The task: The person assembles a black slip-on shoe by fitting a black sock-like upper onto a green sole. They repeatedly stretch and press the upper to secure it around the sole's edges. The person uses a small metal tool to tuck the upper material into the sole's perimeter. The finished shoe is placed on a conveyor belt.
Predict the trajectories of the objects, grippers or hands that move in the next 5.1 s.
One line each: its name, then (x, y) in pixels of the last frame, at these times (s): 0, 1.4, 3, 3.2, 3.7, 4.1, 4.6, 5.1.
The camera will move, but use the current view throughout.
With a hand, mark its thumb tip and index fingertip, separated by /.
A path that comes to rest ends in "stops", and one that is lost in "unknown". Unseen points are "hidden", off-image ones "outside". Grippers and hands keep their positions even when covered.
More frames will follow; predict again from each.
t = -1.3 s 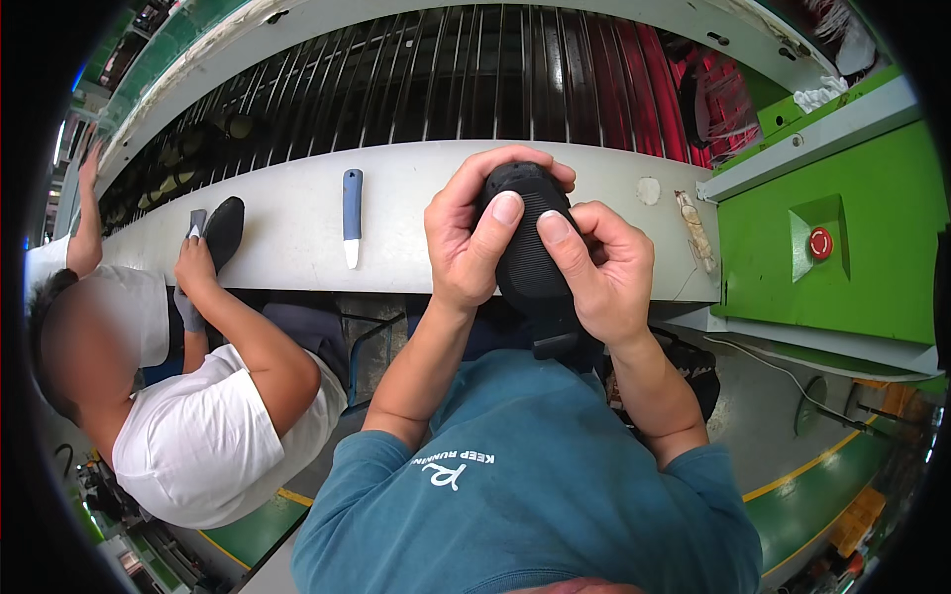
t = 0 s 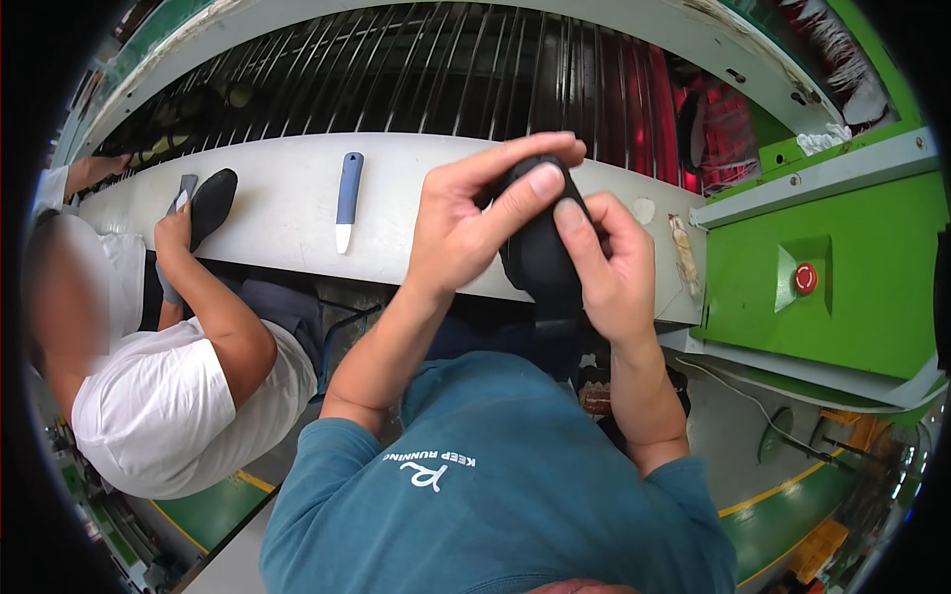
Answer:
black and olive shoe upper on a last: (529, 186) (549, 190) (480, 249) (477, 259) (491, 272) (492, 268) (501, 273) (506, 274)
black rubber sole: (547, 249) (602, 178) (489, 283) (488, 294) (495, 306) (495, 296) (500, 307) (492, 315)
left hand: (546, 171)/(568, 142) (540, 79)/(570, 125) (449, 265)/(482, 218) (464, 274)/(480, 229) (477, 287)/(490, 251) (461, 292)/(474, 249) (479, 308)/(488, 256) (492, 316)/(500, 281)
right hand: (563, 209)/(561, 235) (575, 111)/(580, 132) (490, 269)/(516, 254) (486, 283)/(515, 268) (492, 296)/(529, 284) (483, 305)/(518, 277) (496, 302)/(528, 281) (500, 325)/(545, 290)

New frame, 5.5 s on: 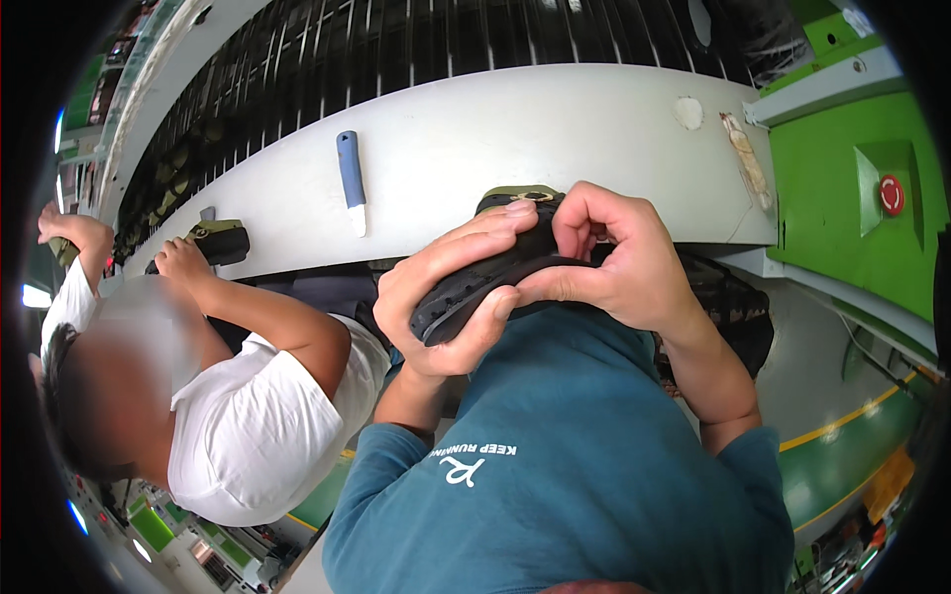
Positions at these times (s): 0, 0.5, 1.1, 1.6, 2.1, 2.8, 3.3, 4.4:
black and olive shoe upper on a last: (505, 249) (520, 249) (541, 193) (521, 143) (528, 143) (521, 119) (510, 118) (520, 133)
black rubber sole: (508, 285) (554, 275) (579, 224) (522, 181) (578, 147) (577, 152) (546, 138) (556, 171)
left hand: (509, 284)/(505, 227) (528, 272)/(556, 211) (592, 228)/(580, 158) (448, 193)/(457, 169) (533, 89)/(476, 53) (552, 94)/(490, 46) (384, 115)/(494, 34) (544, 144)/(499, 74)
right hand: (518, 293)/(573, 255) (560, 266)/(600, 232) (587, 209)/(620, 196) (603, 185)/(602, 144) (573, 184)/(615, 148) (542, 191)/(596, 99) (511, 142)/(546, 69) (547, 207)/(560, 115)

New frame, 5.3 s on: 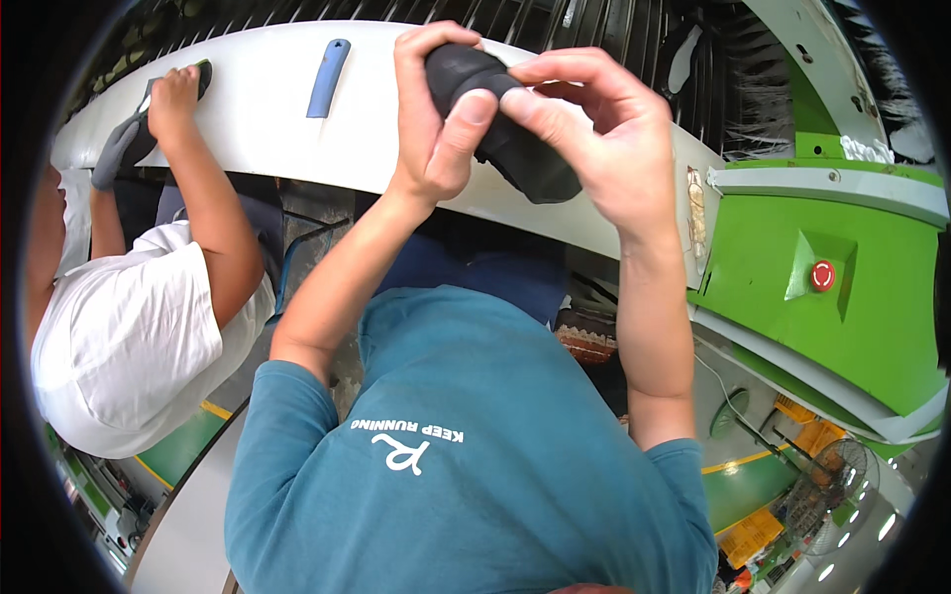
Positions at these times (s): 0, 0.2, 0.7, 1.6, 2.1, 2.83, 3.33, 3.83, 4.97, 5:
black and olive shoe upper on a last: (483, 97) (461, 129) (441, 169) (487, 144) (487, 138) (502, 137) (502, 139) (487, 130) (538, 113) (538, 117)
black rubber sole: (513, 141) (468, 155) (454, 203) (494, 181) (495, 178) (500, 175) (501, 180) (486, 170) (522, 146) (522, 150)
left hand: (487, 101)/(463, 35) (416, 143)/(410, 97) (423, 202)/(402, 149) (440, 151)/(456, 143) (479, 158)/(467, 143) (476, 150)/(466, 139) (467, 153)/(458, 141) (470, 163)/(459, 131) (501, 178)/(484, 111) (494, 180)/(481, 113)
right hand: (512, 106)/(521, 79) (489, 168)/(500, 139) (466, 208)/(484, 183) (530, 188)/(547, 167) (515, 178)/(533, 159) (538, 171)/(545, 157) (540, 172)/(554, 160) (497, 175)/(514, 162) (541, 141)/(627, 83) (541, 145)/(628, 80)

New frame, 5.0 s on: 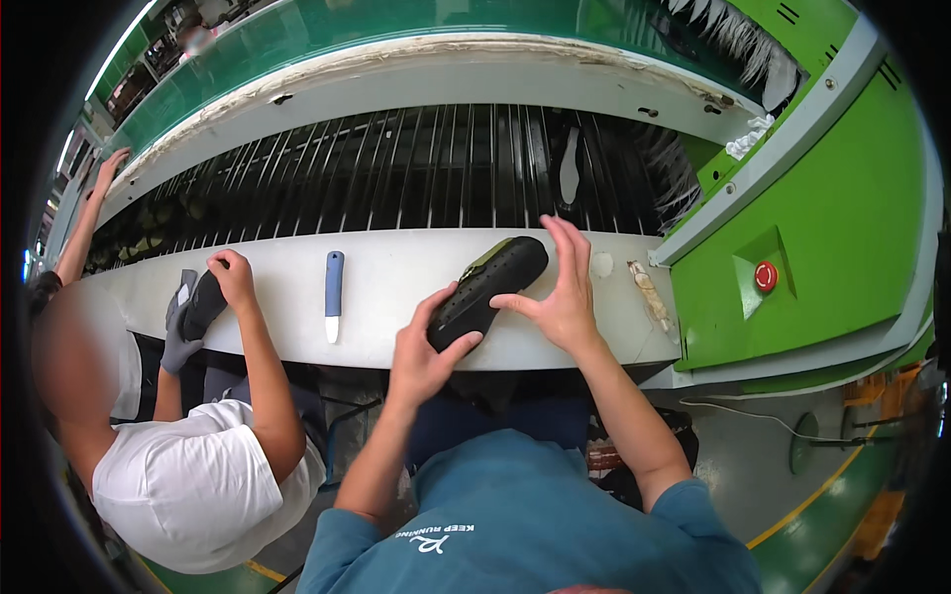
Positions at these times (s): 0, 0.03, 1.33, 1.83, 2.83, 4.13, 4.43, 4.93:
black and olive shoe upper on a last: (490, 276) (492, 280) (476, 303) (485, 299) (492, 296) (482, 277) (461, 268) (476, 271)
black rubber sole: (487, 306) (489, 309) (473, 333) (486, 324) (493, 318) (483, 285) (463, 273) (480, 275)
left hand: (479, 336)/(452, 288) (475, 338)/(451, 290) (464, 323)/(466, 294) (480, 320)/(465, 295) (467, 321)/(453, 298) (485, 267)/(469, 217) (393, 231)/(454, 215) (414, 241)/(460, 214)
right hand: (498, 298)/(541, 226) (499, 301)/(537, 225) (490, 317)/(510, 306) (502, 310)/(521, 299) (523, 313)/(535, 289) (499, 285)/(497, 221) (470, 264)/(474, 216) (506, 242)/(493, 220)

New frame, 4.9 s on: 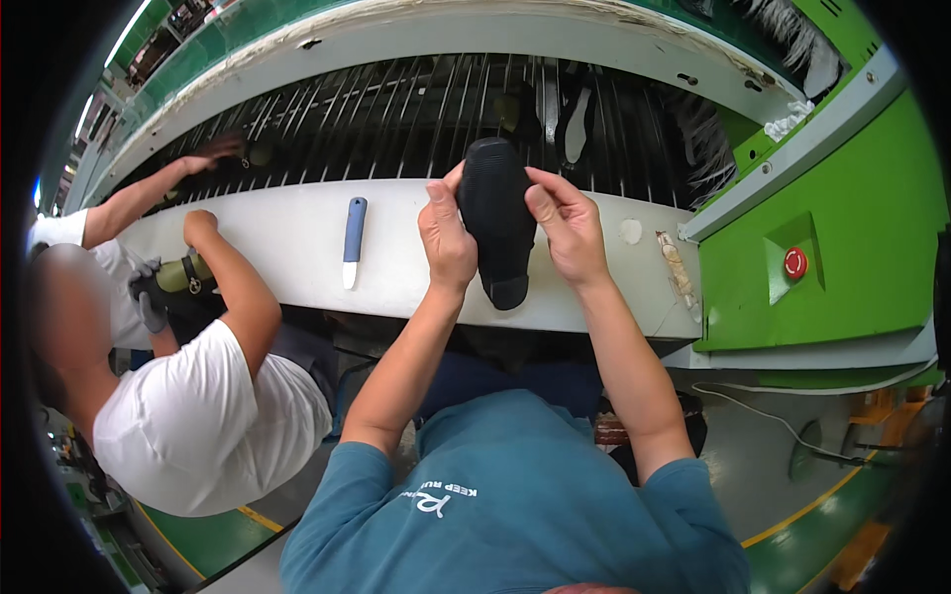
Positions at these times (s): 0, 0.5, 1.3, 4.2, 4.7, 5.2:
black and olive shoe upper on a last: (495, 220) (537, 217) (532, 221) hidden hidden hidden
black rubber sole: (498, 224) (559, 231) (550, 238) hidden hidden hidden
left hand: (432, 183)/(482, 162) (567, 263)/(535, 195) (551, 262)/(529, 198) (716, 100)/(716, 71) (578, 76)/(568, 53) (648, 104)/(636, 80)
right hand: (527, 192)/(516, 170) (580, 193)/(571, 166) (557, 198)/(566, 167) unknown

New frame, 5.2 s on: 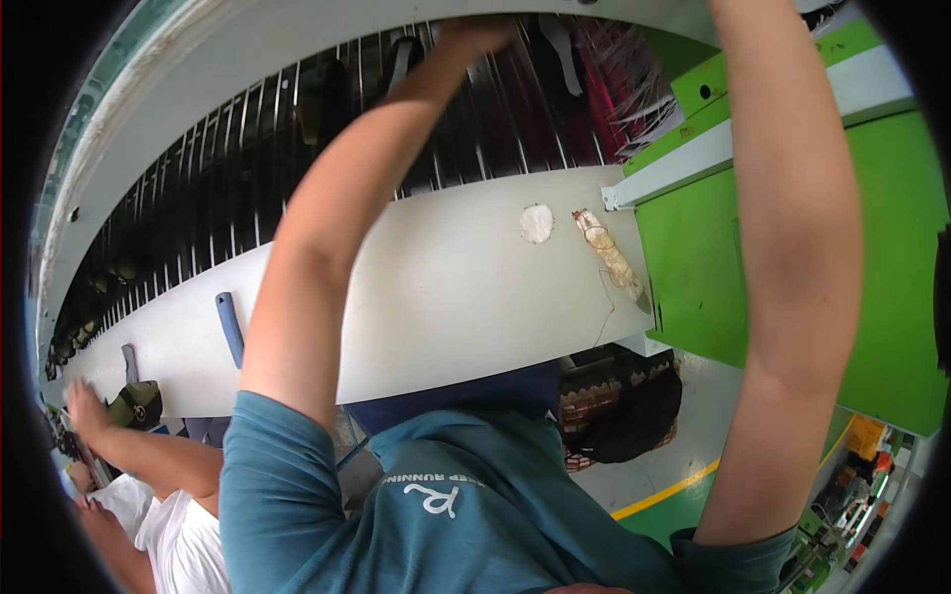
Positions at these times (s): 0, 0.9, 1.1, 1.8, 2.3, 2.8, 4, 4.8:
black and olive shoe upper on a last: (321, 104) (288, 121) (264, 154) (317, 431) (293, 467) (303, 480) (277, 444) (278, 440)
black rubber sole: hidden outside outside outside (544, 193) (463, 337) (371, 430) (374, 430)
left hand: (541, 33)/(520, 6) (331, 127)/(292, 116) (280, 185)/(252, 157) (377, 350)/(342, 287) (348, 347)/(325, 297) (331, 373)/(326, 314) (318, 410)/(308, 321) (316, 409)/(312, 325)
right hand: outside outside outside outside (523, 230)/(526, 177) (465, 360)/(440, 341) (383, 416)/(389, 417) (383, 416)/(398, 421)

